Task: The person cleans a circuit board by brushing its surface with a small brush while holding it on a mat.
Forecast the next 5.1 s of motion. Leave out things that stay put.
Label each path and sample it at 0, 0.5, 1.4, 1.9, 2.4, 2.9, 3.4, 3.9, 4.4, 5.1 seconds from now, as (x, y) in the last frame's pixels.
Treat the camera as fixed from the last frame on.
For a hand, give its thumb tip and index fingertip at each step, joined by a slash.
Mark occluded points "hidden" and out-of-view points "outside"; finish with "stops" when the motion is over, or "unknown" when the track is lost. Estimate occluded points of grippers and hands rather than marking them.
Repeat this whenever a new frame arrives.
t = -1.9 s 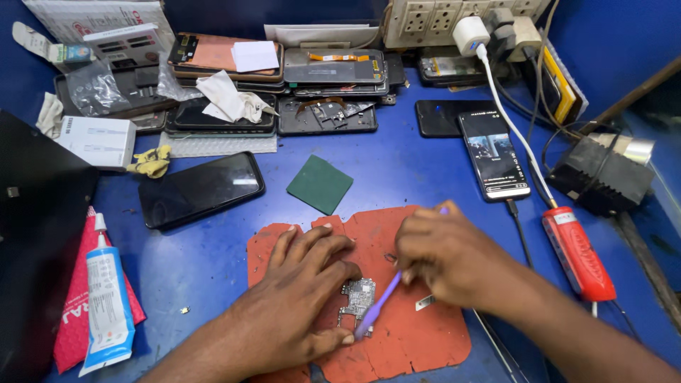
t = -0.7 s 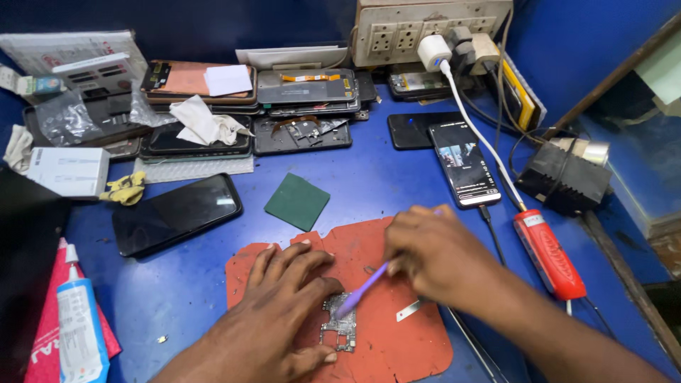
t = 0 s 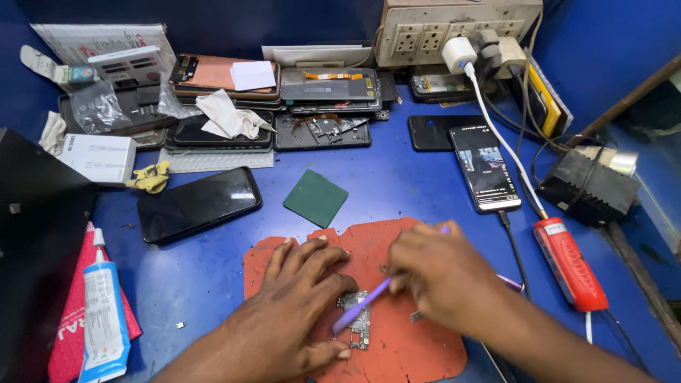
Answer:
purple toothbrush: (370, 298) (380, 280) (364, 302) (369, 295) (389, 271) (386, 275) (388, 278) (382, 277) (373, 295) (382, 284)
left hand: (341, 353)/(349, 289) (340, 354)/(350, 286) (351, 358)/(341, 283) (349, 359)/(340, 282) (354, 356)/(345, 279) (356, 359)/(341, 281) (348, 333)/(340, 278) (349, 352)/(335, 281) (353, 359)/(340, 282) (350, 361)/(342, 284)
right hand: (409, 272)/(405, 272) (414, 263)/(413, 259) (397, 274)/(399, 268) (403, 272)/(405, 268) (421, 256)/(424, 256) (411, 261)/(416, 265) (408, 275)/(416, 272) (415, 266)/(415, 267) (408, 273)/(409, 272) (408, 269)/(415, 262)

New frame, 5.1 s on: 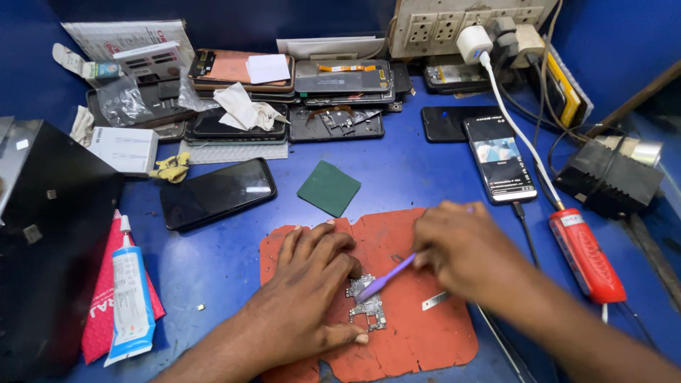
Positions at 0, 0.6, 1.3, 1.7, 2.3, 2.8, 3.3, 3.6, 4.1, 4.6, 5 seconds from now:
purple toothbrush: (394, 272) (388, 290) (400, 279) (400, 281) (405, 268) (396, 270) (377, 289) (386, 283) (376, 289) (392, 266) (378, 289)
right hand: (419, 258)/(427, 251) (425, 260)/(425, 265) (428, 262)/(431, 255) (432, 264)/(427, 268) (433, 257)/(430, 251) (422, 263)/(421, 256) (416, 272)/(413, 269) (414, 270)/(412, 269) (419, 264)/(413, 264) (417, 253)/(424, 247) (411, 269)/(413, 269)

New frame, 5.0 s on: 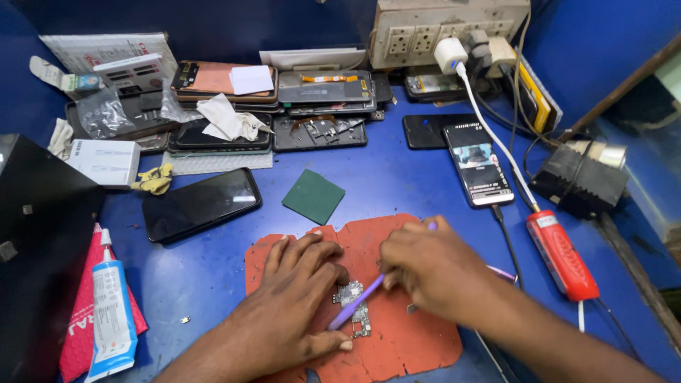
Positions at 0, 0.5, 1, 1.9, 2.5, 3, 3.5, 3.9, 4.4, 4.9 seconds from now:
purple toothbrush: (364, 294) (370, 286) (382, 265) (383, 282) (385, 277) (385, 270) (372, 280) (371, 276) (380, 269) (375, 272)
right hand: (395, 273)/(397, 273) (394, 266)/(403, 260) (409, 245)/(410, 248) (408, 265)/(416, 262) (404, 262)/(412, 253) (408, 261)/(410, 257) (395, 272)/(396, 264) (397, 260)/(400, 252) (400, 259)/(405, 252) (396, 264)/(397, 256)

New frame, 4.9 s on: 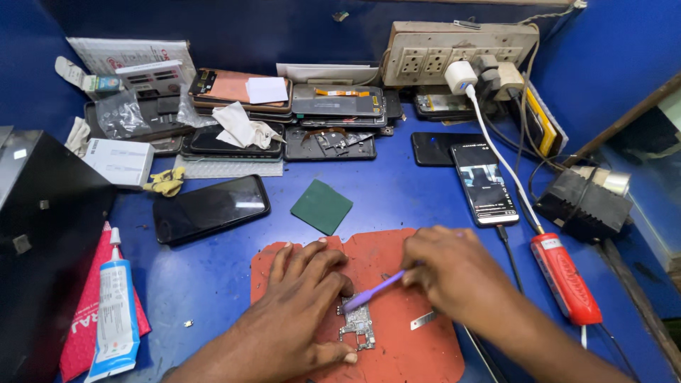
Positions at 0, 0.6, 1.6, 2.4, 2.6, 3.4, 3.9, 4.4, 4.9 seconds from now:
purple toothbrush: (383, 285) (387, 281) (372, 310) (387, 289) (380, 302) (369, 301) (378, 290) (389, 281) (383, 289)
right hand: (404, 278)/(405, 271) (410, 271)/(410, 271) (406, 288)/(404, 285) (417, 267)/(415, 271) (414, 284)/(413, 282) (404, 283)/(405, 284) (408, 271)/(411, 272) (413, 269)/(414, 270) (404, 284)/(407, 277)

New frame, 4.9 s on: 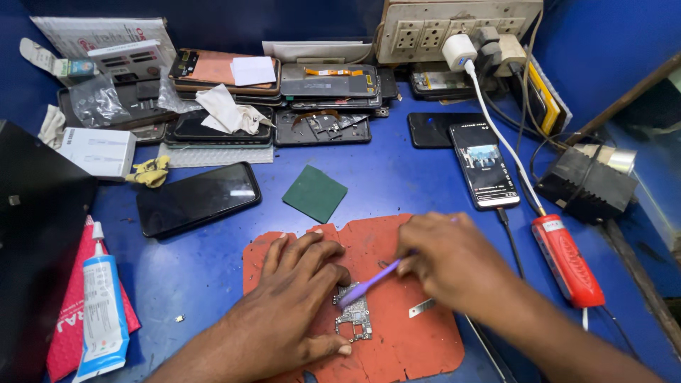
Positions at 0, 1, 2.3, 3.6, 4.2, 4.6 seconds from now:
purple toothbrush: (378, 277) (383, 280) (388, 284) (370, 279) (365, 291) (373, 290)

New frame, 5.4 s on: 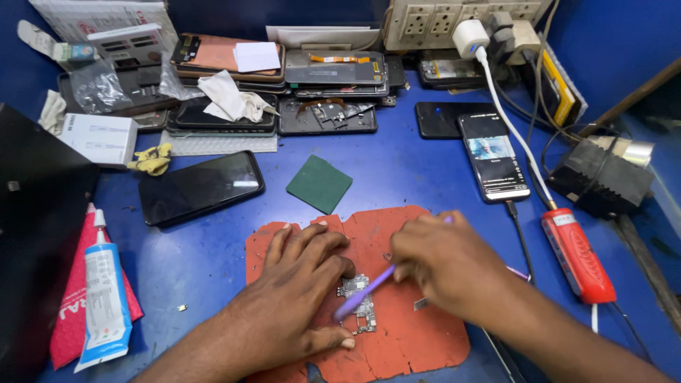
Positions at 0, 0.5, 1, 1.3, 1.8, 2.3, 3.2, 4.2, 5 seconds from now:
purple toothbrush: (373, 284) (391, 260) (385, 273) (392, 273) (376, 290) (383, 275) (370, 282) (391, 261) (382, 273)
right hand: (419, 262)/(411, 259) (422, 243)/(422, 246) (413, 267)/(413, 261) (418, 261)/(415, 257) (414, 262)/(411, 267) (412, 261)/(419, 253) (419, 262)/(407, 257) (414, 255)/(418, 252) (409, 266)/(412, 260)

